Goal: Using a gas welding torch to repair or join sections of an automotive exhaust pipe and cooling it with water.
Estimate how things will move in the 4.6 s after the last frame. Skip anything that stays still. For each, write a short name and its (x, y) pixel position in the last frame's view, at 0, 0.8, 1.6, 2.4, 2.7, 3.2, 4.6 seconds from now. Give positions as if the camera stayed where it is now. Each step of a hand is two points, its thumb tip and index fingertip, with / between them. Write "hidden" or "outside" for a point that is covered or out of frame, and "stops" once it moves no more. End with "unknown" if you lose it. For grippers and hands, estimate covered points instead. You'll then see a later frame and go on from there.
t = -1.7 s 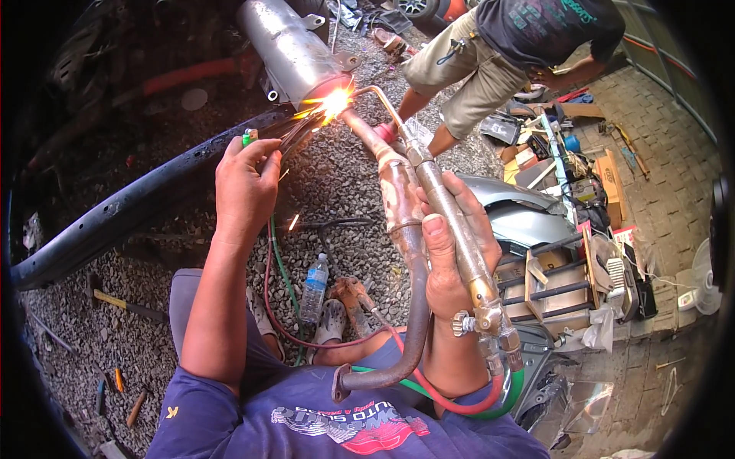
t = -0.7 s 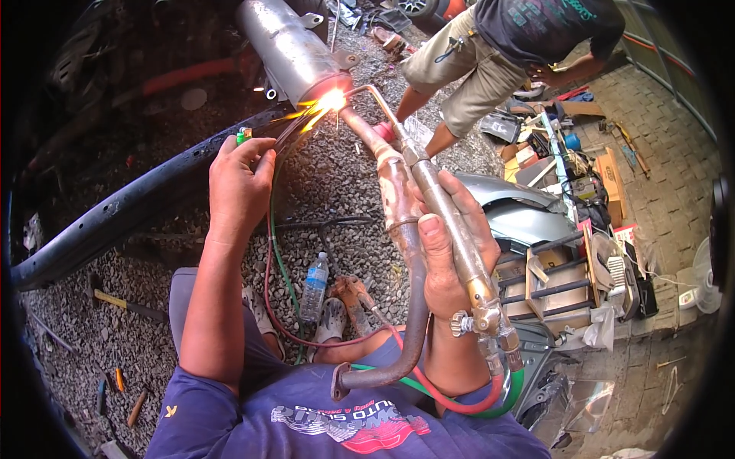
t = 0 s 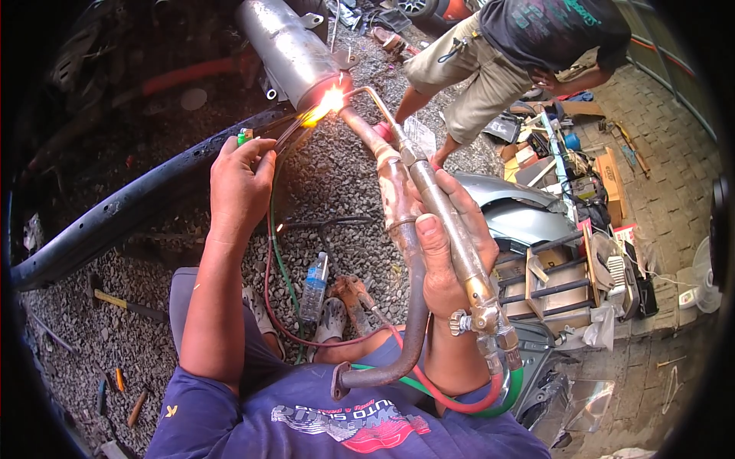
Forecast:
gas welding torch: (442, 211) (439, 212) (437, 212) (435, 212) (435, 213) (438, 211) (521, 205)
filler wire bunch with green lighter: (257, 142) (256, 143) (257, 144) (259, 143) (257, 142) (253, 139) (213, 133)
left hand: (271, 154)/(271, 143) (271, 155)/(270, 143) (271, 155)/(271, 144) (272, 155)/(271, 144) (271, 155)/(270, 143) (268, 151)/(267, 142) (233, 133)/(233, 121)
right hand: (418, 217)/(440, 174) (415, 219)/(437, 173) (411, 220)/(435, 177) (406, 223)/(432, 178) (405, 222)/(432, 178) (408, 222)/(436, 178) (524, 244)/(540, 192)

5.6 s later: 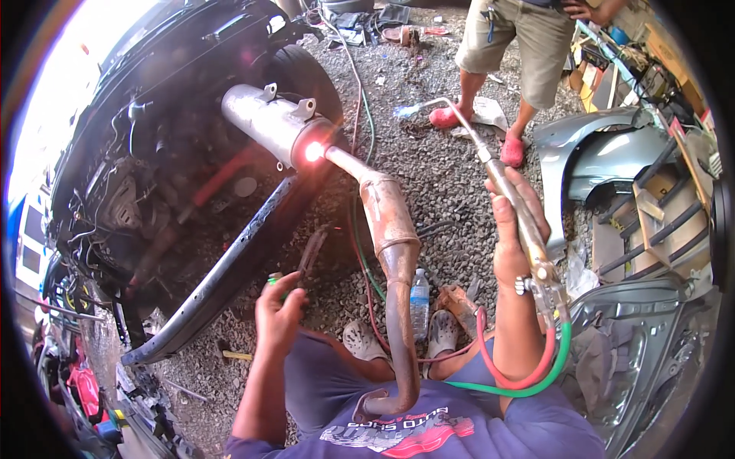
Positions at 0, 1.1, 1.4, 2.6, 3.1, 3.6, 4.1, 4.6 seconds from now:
gas welding torch: (516, 207) (345, 291) (341, 297) (382, 290) (411, 291) stops
plastic water bottle with blue label: (419, 304) (413, 294) (411, 297) (375, 101) (338, 117) (346, 120) stops
left hand: (300, 291)/(299, 275) (340, 254)/(341, 259) (342, 269)/(340, 269) (380, 267)/(377, 269) (415, 279)/(413, 277) stops
right hand: (493, 197)/(503, 172) (403, 307)/(414, 296) (394, 316)/(404, 312) (427, 96)/(408, 61) (379, 107)/(355, 75) (385, 111)/(361, 75) stops

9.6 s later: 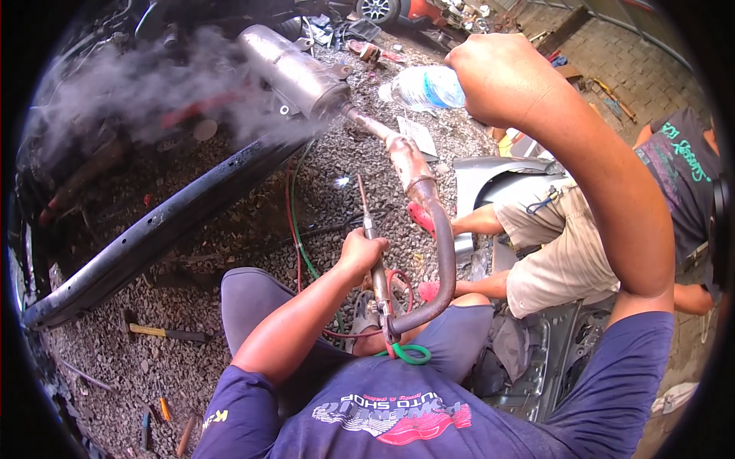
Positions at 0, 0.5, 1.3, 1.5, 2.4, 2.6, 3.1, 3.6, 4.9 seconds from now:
gas welding torch: (374, 250) (373, 250) (369, 251) (358, 249) (344, 238) (351, 231) (362, 231) (371, 242) (459, 183)
filler wire bunch with green lighter: hidden hidden hidden hidden hidden hidden hidden (354, 213) (277, 57)
plastic water bottle with blue label: (432, 88) (436, 82) (491, 117) (451, 198) hidden hidden hidden hidden (394, 252)
left hand: (387, 242)/(377, 242) (386, 242)/(377, 243) (385, 243)/(376, 240) (376, 240)/(369, 237) (346, 217)/(347, 227) (354, 217)/(354, 226) (368, 218)/(368, 226) (372, 216)/(372, 226) (292, 60)/(269, 28)
right hand: (485, 89)/(467, 74) (488, 81)/(477, 71) (496, 146)/(504, 129) (455, 212)/(459, 203) (359, 270)/(363, 241) (360, 267)/(359, 247) (364, 253)/(364, 239) (372, 248)/(374, 229) (453, 195)/(455, 173)

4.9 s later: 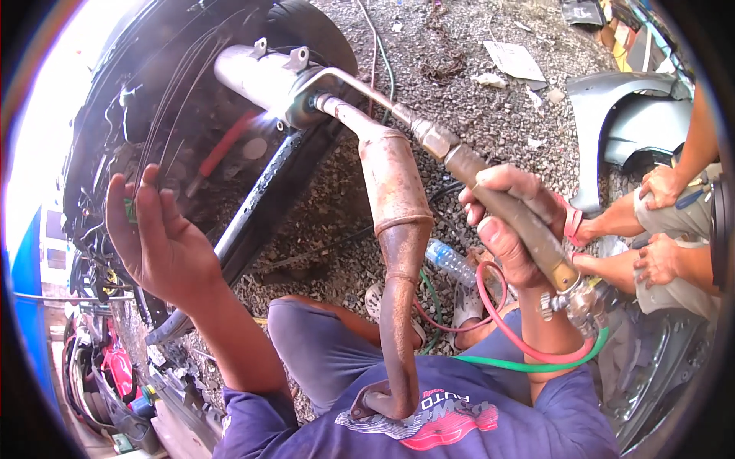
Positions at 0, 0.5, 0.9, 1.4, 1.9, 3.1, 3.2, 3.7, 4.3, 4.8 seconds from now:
gas welding torch: (494, 193) (518, 163) (507, 184) (508, 165) (506, 164) (489, 170) stops
filler wire bunch with green lighter: (138, 197) (115, 182) (159, 153) (195, 172) (221, 187) stops
left hand: (142, 195)/(119, 179) (137, 166)/(112, 140) (193, 148)/(198, 124) (216, 152)/(214, 143) (242, 172)/(241, 162) (245, 173)/(242, 164) stops
right hand: (482, 219)/(481, 175) (504, 243)/(519, 167) (500, 218)/(504, 162) (500, 180)/(497, 148) (499, 171)/(495, 144) (474, 180)/(476, 151) stops

